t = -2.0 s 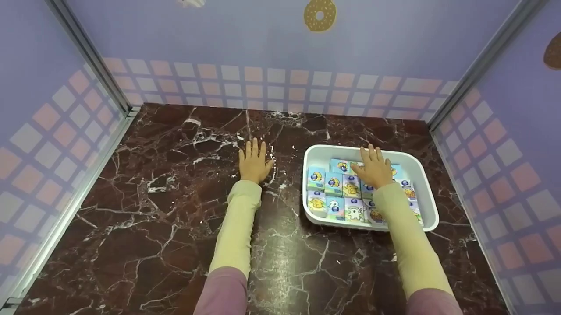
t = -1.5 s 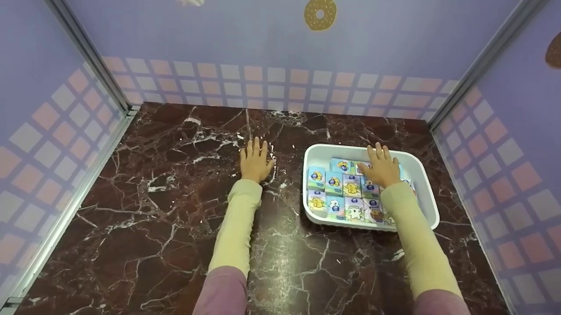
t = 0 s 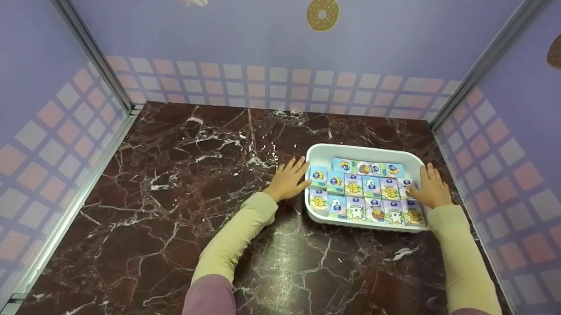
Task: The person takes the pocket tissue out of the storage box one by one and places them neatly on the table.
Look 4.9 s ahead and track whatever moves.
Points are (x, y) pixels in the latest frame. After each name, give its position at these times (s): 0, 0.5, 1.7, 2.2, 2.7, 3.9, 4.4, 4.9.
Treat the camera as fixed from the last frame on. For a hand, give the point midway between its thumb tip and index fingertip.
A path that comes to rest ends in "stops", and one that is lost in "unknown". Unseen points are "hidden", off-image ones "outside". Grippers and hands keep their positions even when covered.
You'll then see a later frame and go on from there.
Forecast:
purple tissue pack with yellow character: (318, 200) (318, 200) (318, 200) (323, 202) (321, 195) (238, 175) (236, 176) (229, 176)
right hand: (413, 173) (420, 185) stops

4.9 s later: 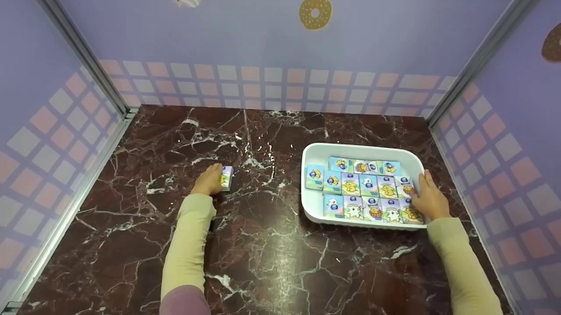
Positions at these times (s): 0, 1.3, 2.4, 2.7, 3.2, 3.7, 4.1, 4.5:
purple tissue pack with yellow character: (224, 178) (208, 177) stops
left hand: (219, 172) (258, 167) (327, 196) (326, 206) (327, 202) (327, 201) (327, 201) (319, 192)

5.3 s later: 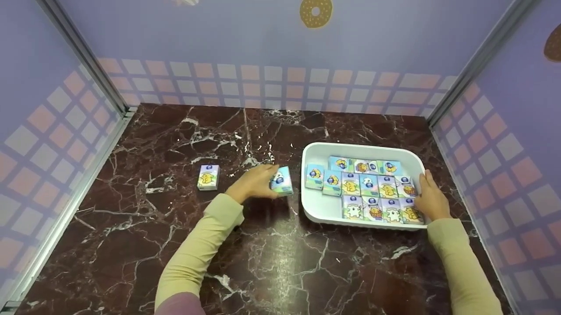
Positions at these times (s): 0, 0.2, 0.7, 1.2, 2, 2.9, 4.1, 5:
blue tissue pack with white character: (281, 180) (269, 182) (252, 184) (239, 181) (230, 176) hidden (226, 175) (226, 175)
left hand: (276, 177) (265, 177) (244, 180) (234, 175) (227, 170) (243, 161) (308, 167) (311, 170)

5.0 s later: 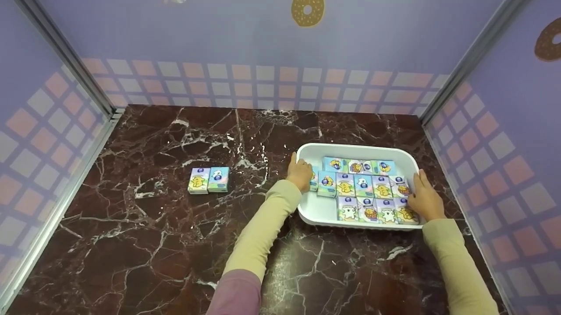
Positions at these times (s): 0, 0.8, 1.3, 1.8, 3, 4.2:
blue tissue pack with yellow character: (312, 179) (312, 177) (308, 163) (286, 157) (238, 177) hidden
left hand: (305, 172) (303, 172) (301, 161) (280, 152) (235, 172) (248, 173)

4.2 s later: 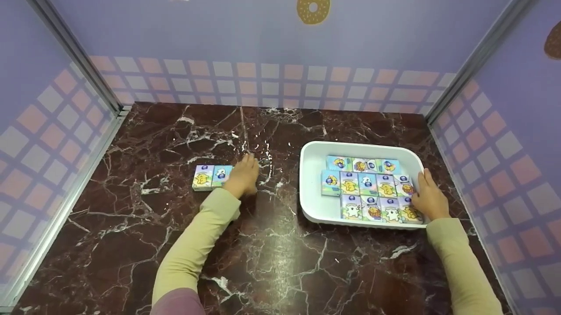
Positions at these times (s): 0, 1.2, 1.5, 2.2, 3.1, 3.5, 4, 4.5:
purple tissue pack with white character: (352, 207) (352, 207) (352, 207) (352, 209) (351, 208) (348, 205) (341, 194) (327, 181)
left hand: (253, 170) (338, 196) (343, 202) (343, 208) (343, 207) (340, 202) (333, 190) (317, 176)

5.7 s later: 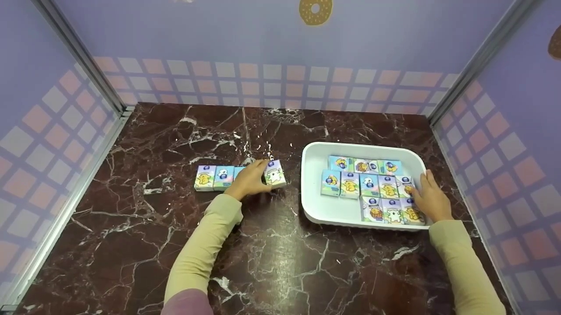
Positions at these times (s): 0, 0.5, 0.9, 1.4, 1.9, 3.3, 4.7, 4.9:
purple tissue pack with white character: (274, 174) (266, 178) (263, 178) stops
left hand: (267, 169) (258, 173) (258, 173) (256, 173) (258, 172) (317, 177) (318, 181) (323, 179)

